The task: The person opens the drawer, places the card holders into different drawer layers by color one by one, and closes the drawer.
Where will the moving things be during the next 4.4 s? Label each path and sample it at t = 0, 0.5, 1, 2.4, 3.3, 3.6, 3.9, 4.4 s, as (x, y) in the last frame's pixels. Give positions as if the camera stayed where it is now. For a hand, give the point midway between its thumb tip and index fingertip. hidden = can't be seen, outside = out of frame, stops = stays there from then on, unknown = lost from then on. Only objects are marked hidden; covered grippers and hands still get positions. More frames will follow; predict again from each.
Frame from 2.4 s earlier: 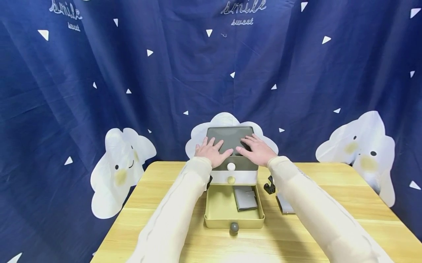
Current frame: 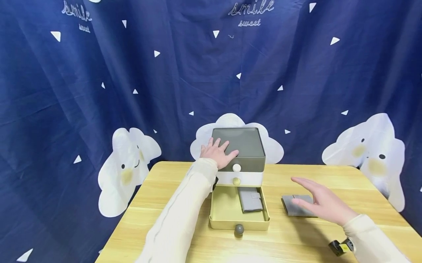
right hand: (293, 190) (300, 203) (299, 207) (298, 209) (298, 210) (297, 209) (296, 208) (295, 203)

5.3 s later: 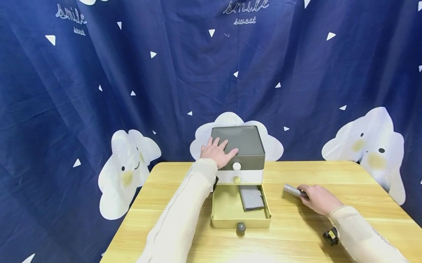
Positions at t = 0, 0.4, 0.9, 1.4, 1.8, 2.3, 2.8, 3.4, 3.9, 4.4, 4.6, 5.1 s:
gray card holder: (296, 191) (298, 191) (300, 193) (301, 194) (299, 193) (297, 193) (295, 191) (295, 190) (294, 190) (287, 191) (285, 191) (277, 192)
right hand: (299, 195) (301, 196) (304, 197) (304, 193) (303, 191) (301, 190) (301, 189) (303, 191) (301, 193) (294, 193) (291, 193) (283, 194)

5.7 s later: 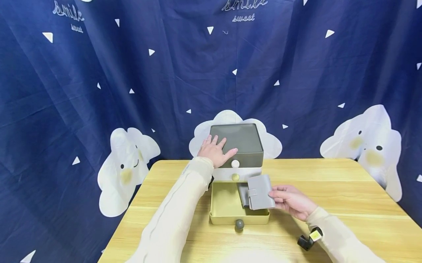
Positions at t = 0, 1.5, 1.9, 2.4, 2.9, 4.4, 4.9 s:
gray card holder: (261, 192) (239, 198) (234, 198) (228, 199) (224, 200) (224, 203) (225, 204)
right hand: (267, 195) (244, 198) (238, 199) (232, 200) (227, 202) (233, 209) (235, 204)

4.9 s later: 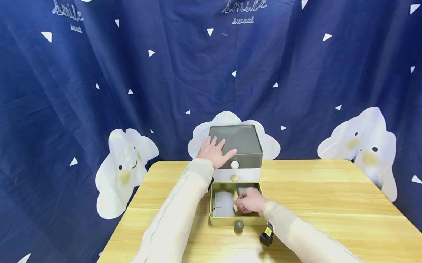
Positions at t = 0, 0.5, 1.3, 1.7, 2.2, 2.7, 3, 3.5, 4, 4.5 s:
right hand: (234, 205) (239, 200) (240, 217) (242, 226) (241, 231) (238, 231) (237, 230) (236, 229) (235, 223) (234, 219)

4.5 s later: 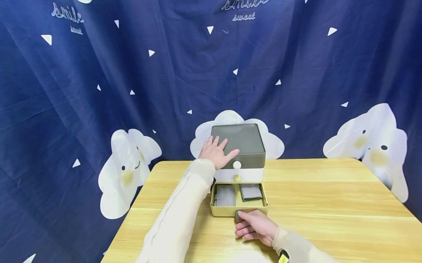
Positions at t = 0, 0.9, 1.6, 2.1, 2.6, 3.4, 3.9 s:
yellow drawer with dark knob: (239, 200) (238, 197) (237, 194) (238, 191) stops
right hand: (236, 220) (234, 211) (234, 203) (234, 197) (234, 194) stops

